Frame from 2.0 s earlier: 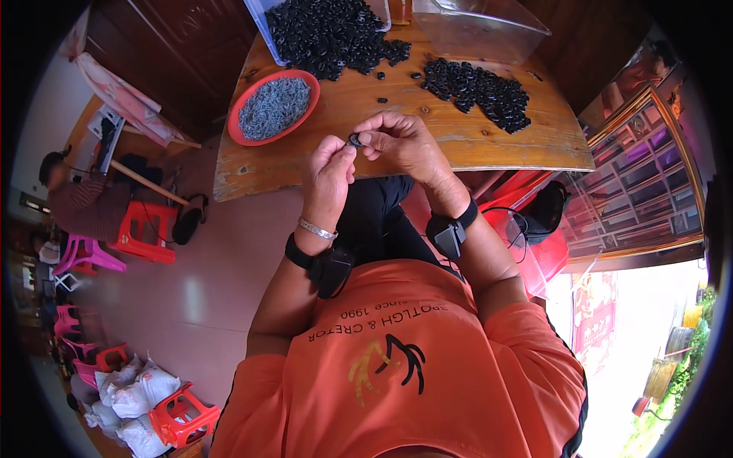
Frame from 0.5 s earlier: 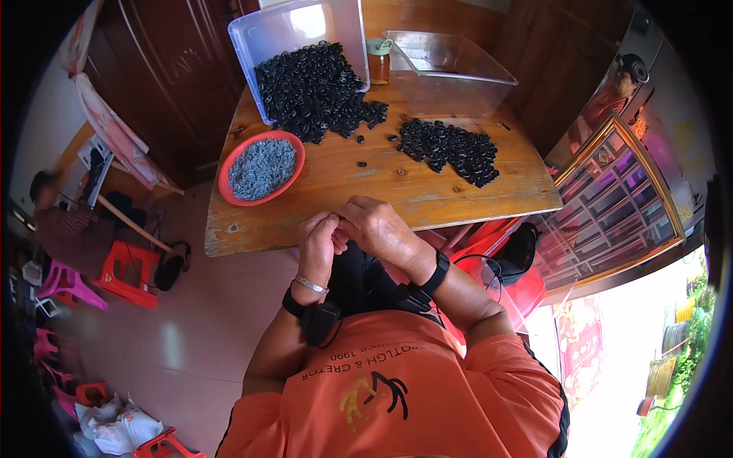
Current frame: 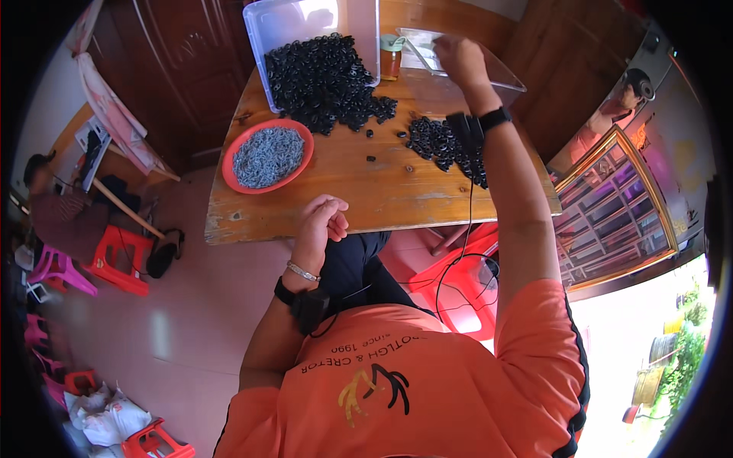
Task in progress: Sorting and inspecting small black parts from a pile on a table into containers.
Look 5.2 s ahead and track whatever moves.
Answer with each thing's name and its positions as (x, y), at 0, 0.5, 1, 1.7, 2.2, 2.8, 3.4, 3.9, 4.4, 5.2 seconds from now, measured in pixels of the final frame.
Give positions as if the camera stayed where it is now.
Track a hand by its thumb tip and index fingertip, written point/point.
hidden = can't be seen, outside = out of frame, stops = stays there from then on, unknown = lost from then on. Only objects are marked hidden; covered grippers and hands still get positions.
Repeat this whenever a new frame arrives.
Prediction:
black oval plastic part: hidden hidden hidden (335, 205) (314, 218) (271, 222) (266, 221) (288, 226) (301, 228) (306, 232)
left hand: (332, 198)/(344, 208) (328, 198)/(339, 208) (330, 197)/(340, 206) (330, 205)/(335, 211) (318, 219)/(321, 225) (270, 225)/(276, 232) (267, 223)/(273, 230) (291, 228)/(292, 233) (305, 230)/(304, 237) (310, 234)/(310, 244)
right hand: (432, 50)/(433, 45) (386, 120)/(384, 121) (373, 114)/(376, 117) (340, 199)/(340, 202) (312, 213)/(315, 209) (291, 159)/(290, 155) (274, 152)/(280, 156) (302, 206)/(302, 214) (316, 211)/(317, 219) (311, 225)/(318, 229)

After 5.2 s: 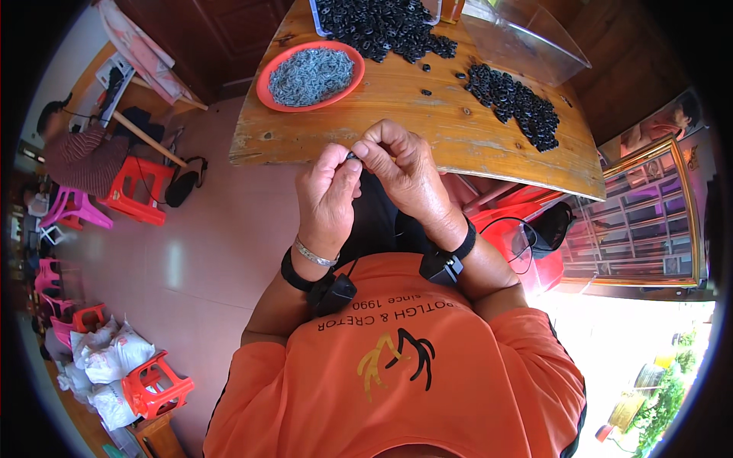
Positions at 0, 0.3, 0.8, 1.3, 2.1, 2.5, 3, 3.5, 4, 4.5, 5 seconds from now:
black oval plastic part: (350, 156) (352, 157) (347, 151) (345, 154) (360, 152) (357, 155) (361, 154) (371, 156) (379, 161) (376, 163) (373, 158)
black oval plastic part: (426, 68) (426, 68) (426, 68) (413, 88) (376, 145) (373, 148) (374, 151) (386, 139) (387, 147) (387, 150) (378, 154)
small metal spring: hidden hidden (355, 148) (353, 150) (366, 148) (363, 150) (367, 151) (377, 151) (384, 157) (381, 159) hidden
left hand: (355, 158)/(353, 171) (353, 160)/(354, 169) (347, 154)/(350, 164) (346, 156)/(349, 167) (357, 156)/(366, 159) (350, 158)/(361, 161) (357, 160)/(365, 164) (366, 156)/(373, 167) (377, 162)/(375, 173) (375, 164)/(372, 176) (369, 160)/(372, 170)
right hand: (357, 148)/(364, 155) (360, 146)/(363, 156) (433, 77)/(434, 73) (429, 68)/(433, 66) (390, 147)/(380, 133) (384, 159)/(375, 135) (383, 156)/(371, 149) (394, 140)/(385, 130) (400, 147)/(392, 138) (397, 151)/(391, 144) (383, 165)/(379, 149)

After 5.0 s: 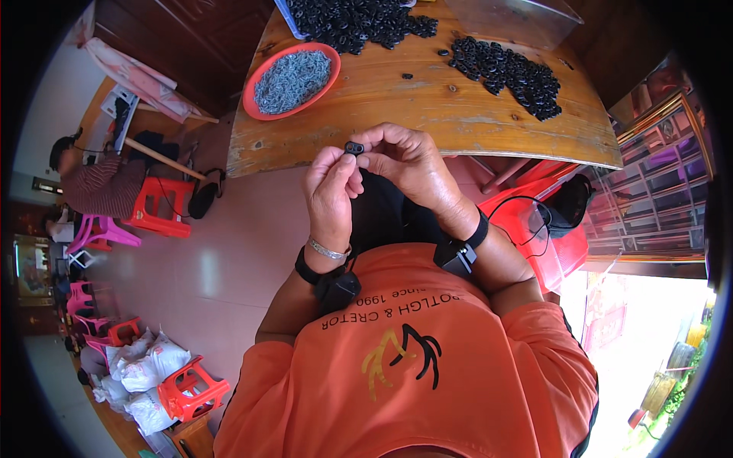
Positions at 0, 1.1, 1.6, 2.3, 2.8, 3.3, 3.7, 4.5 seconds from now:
left hand: (348, 154)/(353, 164) (353, 162)/(357, 173) (353, 164)/(357, 178) (357, 166)/(361, 177) (357, 168)/(361, 176) (358, 168)/(361, 176) (353, 165)/(359, 174) (350, 158)/(363, 171)
right hand: (362, 158)/(355, 142) (368, 158)/(361, 147) (368, 164)/(362, 152) (373, 154)/(368, 149) (371, 156)/(367, 151) (373, 154)/(368, 149) (371, 159)/(367, 152) (367, 174)/(366, 154)

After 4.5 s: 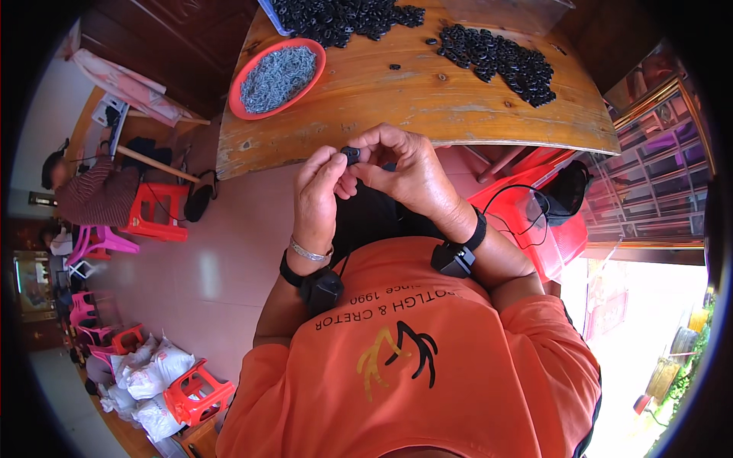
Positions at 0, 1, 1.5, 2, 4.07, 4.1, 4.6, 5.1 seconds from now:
black oval plastic part: (349, 157) (357, 162) (361, 170) (360, 170) hidden hidden hidden hidden
black oval plastic part: (350, 153) (358, 160) (362, 167) (362, 169) hidden hidden hidden hidden
black oval plastic part: (394, 66) (394, 66) (394, 66) (394, 66) hidden hidden hidden (285, 135)
left hand: (338, 153)/(352, 166) (341, 155)/(358, 171) (345, 160)/(360, 178) (346, 163)/(361, 181) (332, 145)/(347, 152) (331, 140)/(345, 143) (302, 137)/(318, 142) (276, 135)/(290, 142)
right hand: (356, 169)/(355, 148) (354, 179)/(359, 154) (357, 187)/(367, 164) (357, 187)/(366, 166) (380, 72)/(374, 66) (363, 76)/(358, 72) (310, 129)/(310, 126) (291, 125)/(290, 121)

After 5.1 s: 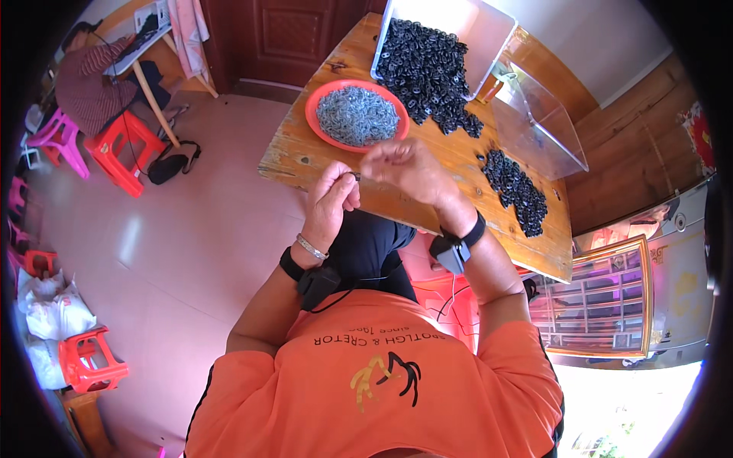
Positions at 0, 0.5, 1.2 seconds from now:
black oval plastic part: (355, 176) (315, 136) hidden
red bowl of metal springs: (356, 116) (356, 116) (381, 111)
left hand: (349, 172)/(353, 183) (307, 140)/(313, 134) (345, 96)/(350, 98)
right hand: (366, 172)/(365, 166) (373, 123)/(373, 122) (426, 119)/(425, 117)

